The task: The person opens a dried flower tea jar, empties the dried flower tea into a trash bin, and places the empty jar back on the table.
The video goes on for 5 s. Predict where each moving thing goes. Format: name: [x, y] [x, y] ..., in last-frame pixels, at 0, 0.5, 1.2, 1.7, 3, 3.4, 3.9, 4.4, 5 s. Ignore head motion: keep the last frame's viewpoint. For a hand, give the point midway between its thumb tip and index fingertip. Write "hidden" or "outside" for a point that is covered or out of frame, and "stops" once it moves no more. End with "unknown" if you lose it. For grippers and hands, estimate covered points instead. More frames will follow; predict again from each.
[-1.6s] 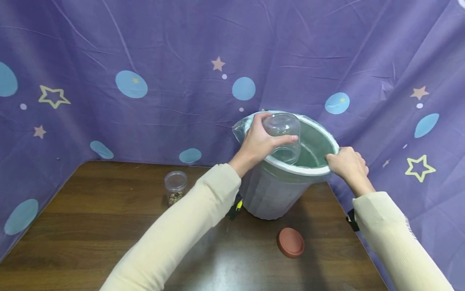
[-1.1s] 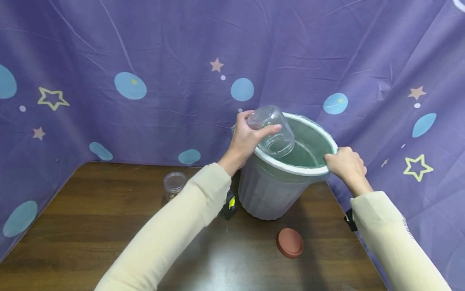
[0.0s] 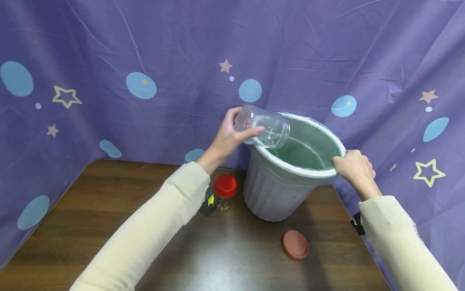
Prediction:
wide clear plastic jar: [262, 127] [258, 131] [251, 134] [242, 143] [234, 150] [231, 158] [224, 166] [227, 175] [218, 191]
left hand: [247, 118] [245, 126] [242, 132] [238, 140] [230, 147] [227, 155] [221, 164] [222, 174] [215, 189]

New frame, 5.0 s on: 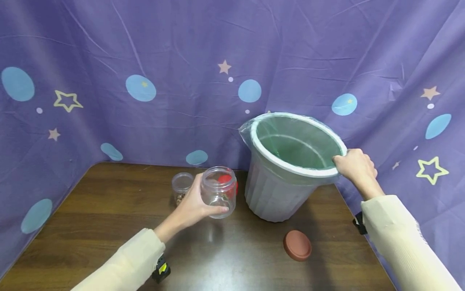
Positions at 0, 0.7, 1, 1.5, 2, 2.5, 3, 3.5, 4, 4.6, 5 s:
wide clear plastic jar: [219, 192] [216, 218] [213, 226] [213, 231] [212, 232] [210, 233] stops
left hand: [215, 190] [211, 217] [207, 226] [208, 231] [207, 233] [204, 235] [203, 236] [204, 236] [203, 235] [201, 223] [198, 200]
right hand: [335, 161] [335, 161] [335, 161] [335, 161] [335, 161] [335, 161] [334, 159] [334, 162] [331, 161] [337, 156] [350, 144]

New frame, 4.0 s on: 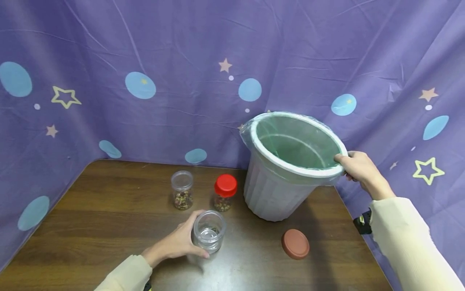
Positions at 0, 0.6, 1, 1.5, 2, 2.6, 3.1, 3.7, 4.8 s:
left hand: [203, 233] [201, 221] [198, 198] [192, 183] [191, 170] [195, 171] [202, 168] [210, 176] [206, 192]
right hand: [330, 161] [336, 156] [350, 144] [325, 143] [293, 149] [259, 159] [233, 181] [226, 182] [216, 185]

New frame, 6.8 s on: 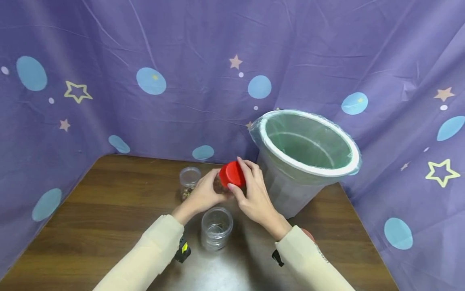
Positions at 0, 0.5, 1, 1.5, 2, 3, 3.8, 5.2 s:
slim clear jar of dried flower tea with a red cap: [224, 185] [224, 187] [228, 197] [234, 201] [239, 204] [234, 203] stops
bright red screw lid: [232, 175] [236, 176] [245, 186] [250, 192] [258, 201] [251, 193] stops
left hand: [224, 184] [224, 187] [227, 198] [230, 201] [234, 203] [234, 203] [237, 211] [233, 207]
right hand: [228, 171] [229, 173] [237, 180] [246, 186] [251, 193] [247, 187] [247, 190] [243, 193]

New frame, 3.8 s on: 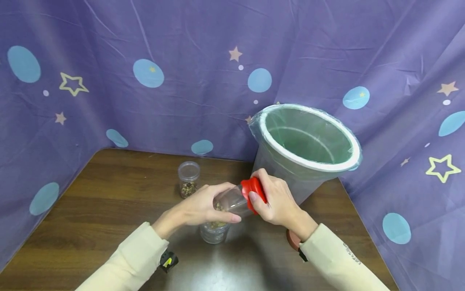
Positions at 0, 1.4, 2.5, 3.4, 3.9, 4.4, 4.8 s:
right hand: [246, 185] [242, 188] [250, 189] [246, 196] [247, 181] [251, 188] [247, 185]

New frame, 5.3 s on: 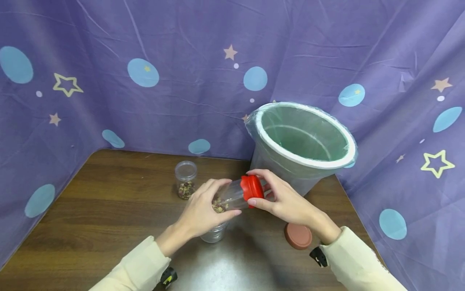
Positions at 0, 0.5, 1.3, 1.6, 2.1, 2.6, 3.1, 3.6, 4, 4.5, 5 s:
bright red screw lid: [252, 190] [262, 188] [268, 203] [267, 215] [267, 220] [263, 224] stops
right hand: [243, 187] [254, 186] [257, 201] [258, 210] [257, 216] [254, 220] stops

